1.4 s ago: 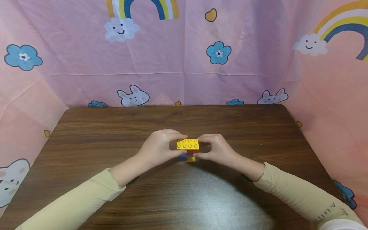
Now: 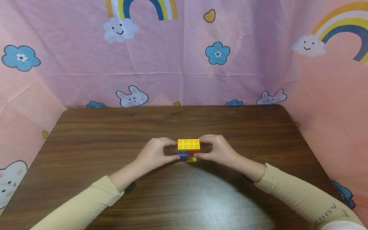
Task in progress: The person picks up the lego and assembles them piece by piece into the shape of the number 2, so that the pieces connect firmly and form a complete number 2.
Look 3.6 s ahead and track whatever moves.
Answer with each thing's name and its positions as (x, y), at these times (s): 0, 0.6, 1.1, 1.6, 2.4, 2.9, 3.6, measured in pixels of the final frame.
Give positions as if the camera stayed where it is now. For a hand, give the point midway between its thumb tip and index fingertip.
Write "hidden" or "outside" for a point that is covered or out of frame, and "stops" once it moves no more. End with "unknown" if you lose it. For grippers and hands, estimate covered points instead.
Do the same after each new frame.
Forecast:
left hand: (173, 151) (173, 152) (173, 150) (173, 148) (174, 143) stops
right hand: (188, 150) (188, 150) (188, 147) (189, 142) stops

